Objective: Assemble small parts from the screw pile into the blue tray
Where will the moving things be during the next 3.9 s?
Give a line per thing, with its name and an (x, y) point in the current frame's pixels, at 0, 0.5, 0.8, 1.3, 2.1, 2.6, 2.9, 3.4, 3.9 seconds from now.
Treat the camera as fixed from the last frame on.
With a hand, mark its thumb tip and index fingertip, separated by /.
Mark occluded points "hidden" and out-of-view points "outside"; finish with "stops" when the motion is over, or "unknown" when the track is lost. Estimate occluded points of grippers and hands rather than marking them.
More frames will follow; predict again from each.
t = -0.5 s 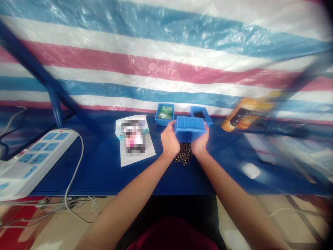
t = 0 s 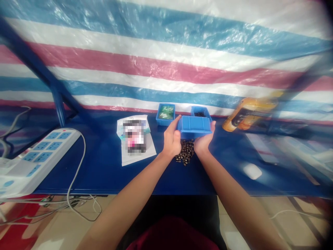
blue plastic tray: (195, 127) (199, 122) (198, 118) (185, 109) (186, 115) (184, 113) stops
blue plastic tray: (201, 112) (201, 112) (201, 112) (201, 112) (201, 112) (201, 112) (203, 115) (204, 118) (213, 114)
bunch of black screws: (200, 114) (200, 114) (200, 114) (200, 114) (200, 114) (200, 114) (200, 115) (202, 118) (211, 114)
left hand: (178, 132)/(183, 116) (188, 133)/(184, 114) (185, 125)/(182, 119) (174, 117)/(175, 115) (179, 121)/(176, 119) (180, 125)/(179, 122) (188, 132)/(185, 124) stops
right hand: (214, 122)/(201, 120) (216, 118)/(204, 113) (218, 119)/(202, 118) (195, 120)/(194, 117) (191, 121)/(193, 119) (189, 124)/(198, 118) (198, 122)/(202, 118) (208, 121)/(215, 123) (223, 121)/(230, 121)

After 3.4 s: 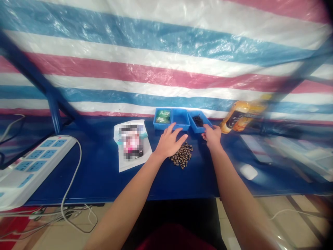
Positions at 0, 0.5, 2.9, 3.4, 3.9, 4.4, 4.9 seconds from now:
blue plastic tray: (200, 122) (208, 118) (183, 134) stops
bunch of black screws: (198, 122) (206, 117) (181, 136) (180, 138) (180, 138) (181, 139) (181, 144)
left hand: (186, 136)/(184, 129) (186, 136)/(183, 128) (167, 122)/(173, 124) (167, 125)/(171, 125) stops
right hand: (204, 124)/(211, 125) (218, 124)/(225, 124) (199, 127)/(193, 125) (198, 127)/(192, 124) stops

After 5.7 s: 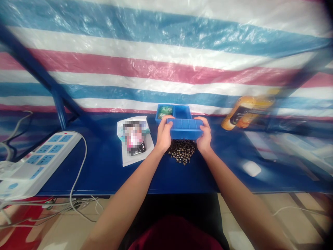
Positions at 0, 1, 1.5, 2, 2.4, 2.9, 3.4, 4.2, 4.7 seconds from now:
blue plastic tray: (185, 128) (208, 114) (201, 117) (200, 116) stops
blue plastic tray: (165, 112) (165, 112) (165, 114) (165, 115) (169, 105) (201, 117) (200, 122) (194, 125) (209, 118)
bunch of bagged green circuit boards: (165, 112) (165, 112) (166, 112) (166, 113) (170, 104) (201, 115) (190, 127) (184, 136) (185, 133)
left hand: (170, 123)/(174, 121) (166, 122)/(165, 117) (168, 125)/(167, 120) (165, 124)/(164, 122) (168, 120)/(167, 117) (194, 135)/(190, 123) (187, 129)/(182, 119) (180, 129)/(176, 125) (178, 125)/(170, 127)
right hand: (202, 126)/(196, 121) (224, 116)/(217, 117) (202, 123)/(212, 118) (206, 120)/(214, 117) (201, 117)/(200, 120) (217, 114)/(197, 111) (206, 115)/(200, 114) (195, 132)/(199, 117) (210, 126)/(215, 109)

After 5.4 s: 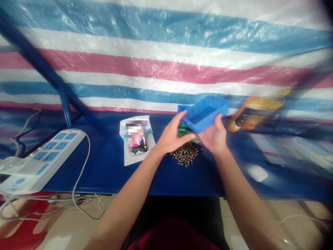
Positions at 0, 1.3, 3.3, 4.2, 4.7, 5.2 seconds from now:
blue plastic tray: (206, 114) (168, 114) stops
left hand: (192, 133)/(185, 111) (172, 118)/(167, 113) unknown
right hand: (225, 112)/(206, 106) (207, 119)/(205, 120) (197, 122)/(194, 121) (189, 125)/(190, 124) (190, 126)/(190, 130) (190, 127)/(189, 129)

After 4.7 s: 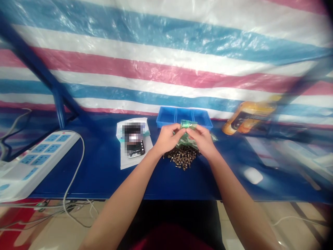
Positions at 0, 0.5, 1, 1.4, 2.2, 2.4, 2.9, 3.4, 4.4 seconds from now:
small green circuit board: (188, 124) (189, 126) (190, 126) (191, 126) (192, 127) stops
left hand: (186, 129)/(177, 137) (186, 131)/(175, 138) (186, 130)/(176, 139) (189, 132)/(179, 140) (187, 133)/(180, 140) (188, 133)/(180, 140) (166, 122)/(158, 118) (157, 118)/(152, 117) (155, 116)/(153, 116)
right hand: (188, 129)/(188, 132) (188, 130)/(187, 132) (189, 129)/(187, 129) (190, 128)/(188, 129) (190, 130)/(189, 129) (190, 131)/(190, 130) (194, 126)/(194, 128) stops

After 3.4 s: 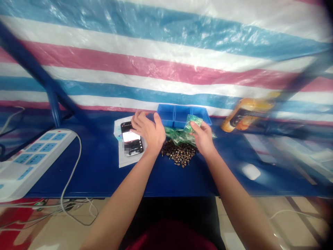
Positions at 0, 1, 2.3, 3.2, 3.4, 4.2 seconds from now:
small green circuit board: (194, 123) (193, 123) (185, 124) hidden hidden hidden
left hand: (155, 116)/(150, 114) (153, 113)/(151, 113) (180, 125)/(179, 129) (162, 115)/(169, 119) (152, 112)/(163, 119) (155, 125)/(153, 120)
right hand: (192, 123)/(193, 126) (191, 123)/(192, 127) (185, 126)/(185, 131) (190, 133)/(189, 134) (188, 137)/(185, 137) (198, 119)/(195, 118)

